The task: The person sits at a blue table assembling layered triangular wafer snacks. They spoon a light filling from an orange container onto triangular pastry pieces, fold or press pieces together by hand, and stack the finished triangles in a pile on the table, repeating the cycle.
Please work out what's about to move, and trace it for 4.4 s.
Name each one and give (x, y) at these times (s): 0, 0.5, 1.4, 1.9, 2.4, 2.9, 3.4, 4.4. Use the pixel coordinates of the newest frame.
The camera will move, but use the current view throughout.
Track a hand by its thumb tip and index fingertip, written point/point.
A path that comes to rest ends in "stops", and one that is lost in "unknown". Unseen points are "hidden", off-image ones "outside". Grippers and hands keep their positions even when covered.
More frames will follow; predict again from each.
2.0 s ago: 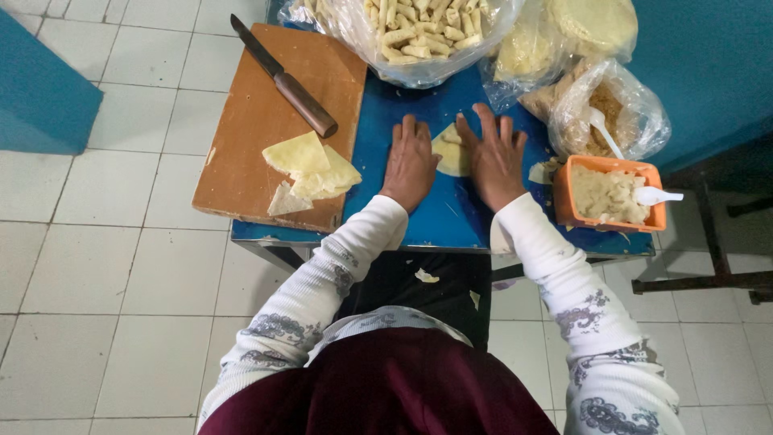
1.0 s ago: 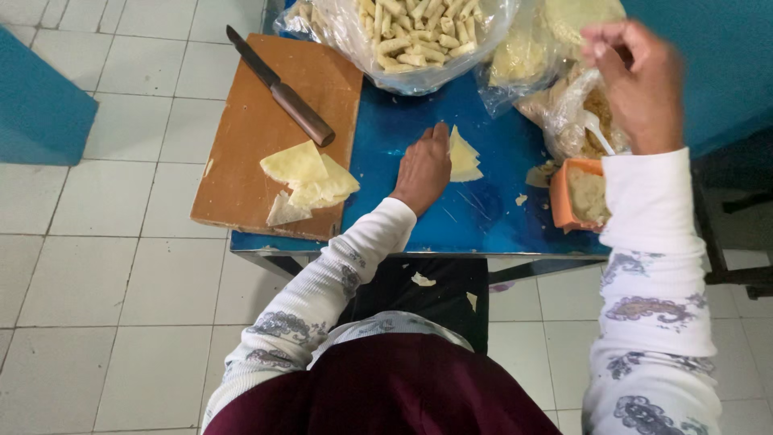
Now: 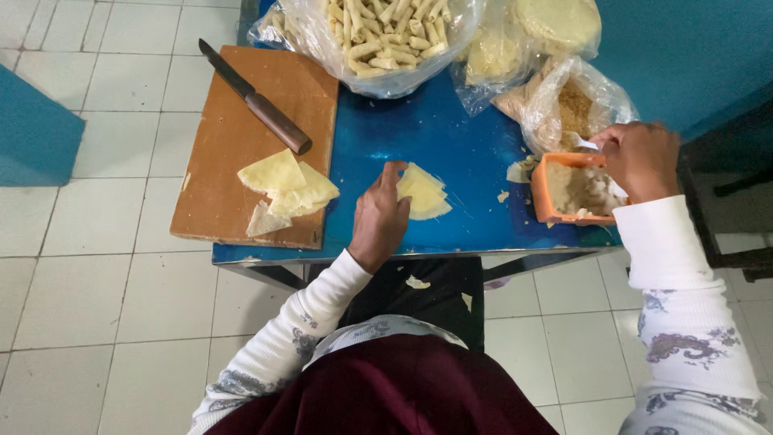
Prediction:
white plastic spoon with brown filling: (586, 144) (597, 131) (440, 200) (440, 206) (601, 121) (591, 125) stops
left hand: (405, 200)/(400, 165) (393, 205)/(392, 169) (396, 199)/(397, 169) (397, 190)/(392, 164) (413, 202)/(405, 163) (416, 223)/(414, 185) (416, 224)/(414, 189) (413, 204)/(416, 198)
right hand: (595, 129)/(590, 137) (620, 132)/(615, 125) (467, 206)/(457, 200) (478, 218)/(459, 204) (629, 132)/(626, 138) (450, 211)/(455, 198) (449, 206)/(455, 200) (434, 194)/(435, 189)

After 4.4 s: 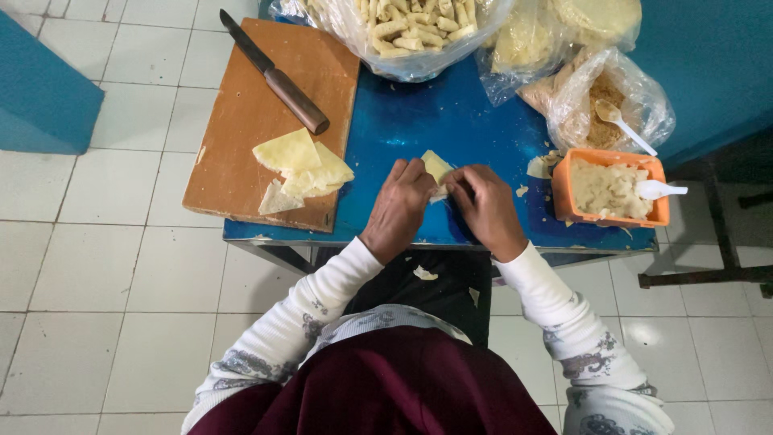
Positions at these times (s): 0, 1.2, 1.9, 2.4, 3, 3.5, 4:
white plastic spoon with brown filling: (620, 123) (620, 123) (620, 123) (620, 123) (618, 122) (618, 121) (605, 118)
triangular pastry wrapper: (437, 181) (437, 180) (432, 178) (434, 162) hidden hidden hidden
left hand: (427, 194)/(430, 187) (433, 184)/(430, 182) (425, 189)/(419, 173) (422, 191)/(409, 167) (420, 191)/(407, 177) (417, 192)/(404, 184) (415, 194)/(402, 185)
right hand: (449, 185)/(450, 179) (441, 192)/(445, 178) (456, 199)/(441, 174) (440, 175)/(433, 130) (607, 8)/(584, 15) (631, 125)/(633, 131) (612, 112)/(612, 111)

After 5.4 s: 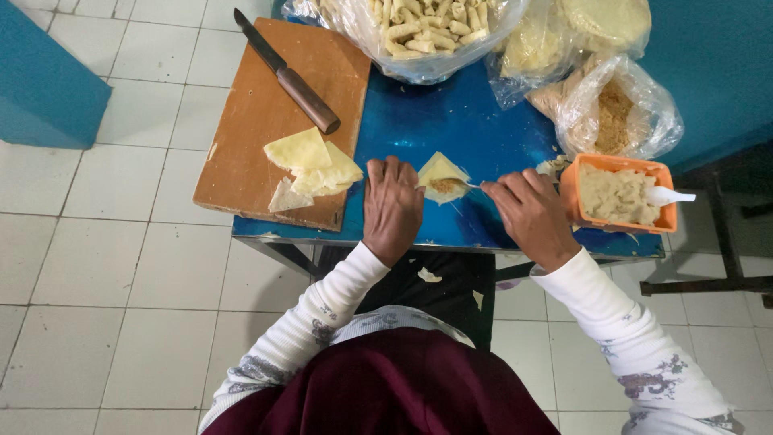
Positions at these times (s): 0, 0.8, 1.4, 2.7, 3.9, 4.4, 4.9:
white plastic spoon with brown filling: (461, 185) (614, 127) stops
left hand: (420, 192)/(413, 179) (414, 195)/(421, 182) (426, 181)/(423, 178) (430, 176)/(433, 175) (432, 175)/(436, 177) (432, 176)/(433, 174) (433, 183)/(433, 173)
right hand: (492, 197)/(483, 185) (545, 153)/(539, 151) (472, 186)/(470, 179) (454, 177)/(456, 170) (445, 179)/(447, 176) stops

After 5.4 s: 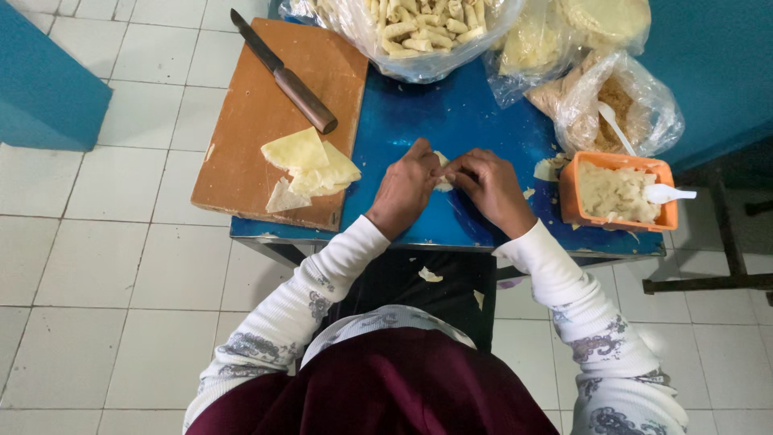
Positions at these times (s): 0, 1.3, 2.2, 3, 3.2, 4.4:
triangular pastry wrapper: (442, 176) (441, 170) (436, 155) hidden hidden hidden
triangular pastry wrapper: hidden hidden (436, 177) (450, 174) (472, 170) (439, 189)
left hand: (440, 177)/(435, 174) (433, 169)/(429, 169) (422, 179)/(416, 165) (437, 170)/(431, 168) (466, 171)/(462, 163) (427, 192)/(418, 159)
right hand: (448, 177)/(448, 170) (461, 179)/(454, 164) (444, 163)/(434, 134) (566, 49)/(549, 49) (554, 150)/(548, 150) (537, 149)/(529, 146)

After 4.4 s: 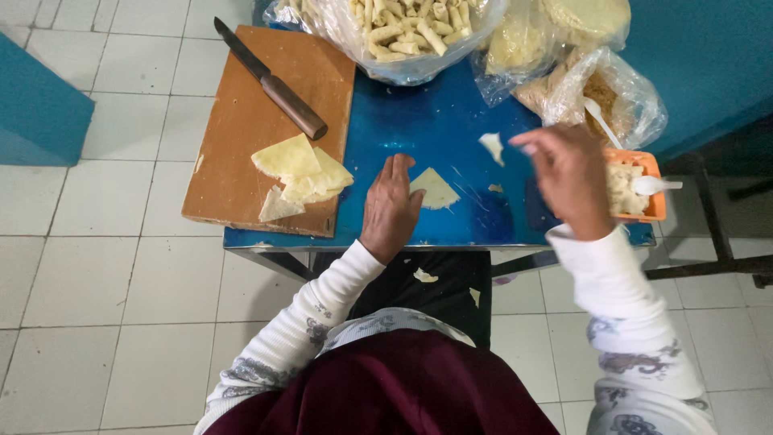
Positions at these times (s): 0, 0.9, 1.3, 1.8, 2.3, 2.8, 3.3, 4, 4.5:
white plastic spoon with brown filling: (599, 120) (596, 114) (620, 121) (543, 159) (460, 188) (446, 191) (447, 192) (597, 128) (597, 128)
torn pastry scrap: (492, 147) (528, 141) (492, 146) (448, 153) hidden hidden hidden hidden hidden
left hand: (421, 193)/(410, 160) (520, 139)/(521, 112) (531, 127)/(538, 109) (454, 151)/(458, 139) (415, 185)/(413, 186) (409, 195)/(397, 183) (409, 194)/(406, 189) (416, 194)/(412, 186) (417, 194)/(418, 182)
right hand: (527, 145)/(519, 143) (586, 101)/(588, 101) (610, 108)/(605, 108) (557, 169)/(547, 169) (477, 191)/(475, 193) (470, 197)/(463, 191) (476, 203)/(470, 194) (470, 200)/(469, 189) (458, 196)/(462, 191)

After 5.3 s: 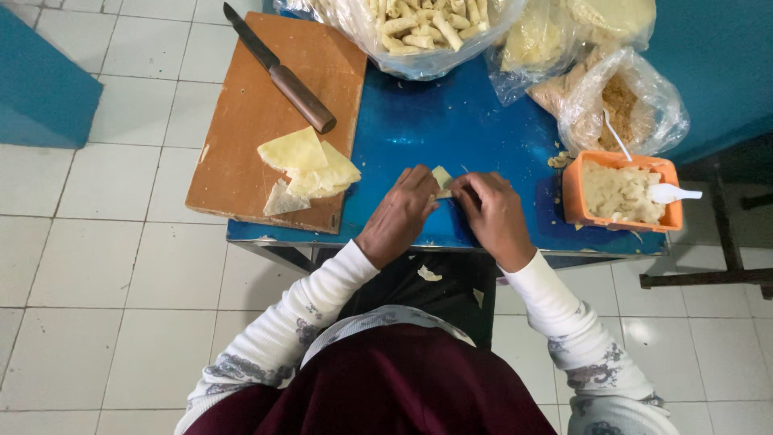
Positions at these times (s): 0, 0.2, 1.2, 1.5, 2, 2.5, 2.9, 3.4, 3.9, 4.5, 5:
triangular pastry wrapper: (442, 184) (442, 183) (441, 183) (439, 181) (437, 174) (438, 159) (432, 160) hidden hidden hidden hidden
small stack of pastry triangles: (292, 150) (292, 150) (292, 150) (292, 150) (292, 150) (292, 150) (315, 156) (297, 147) (379, 147) (427, 173) (418, 169)
left hand: (435, 208)/(435, 194) (434, 185)/(431, 187) (434, 181)/(432, 179) (433, 178)/(430, 178) (430, 176)/(429, 173) (382, 158)/(369, 150) (311, 133)/(312, 132) (289, 151)/(275, 141) (374, 147)/(367, 136) (420, 169)/(418, 166) (414, 165)/(408, 167)
right hand: (453, 189)/(456, 186) (450, 188)/(452, 183) (446, 190)/(448, 183) (445, 192)/(447, 180) (458, 193)/(449, 172) (450, 172)/(439, 134) (440, 162)/(433, 129) (443, 41)/(433, 15) (380, 169)/(392, 152) (449, 169)/(442, 173) (485, 130)/(485, 123)

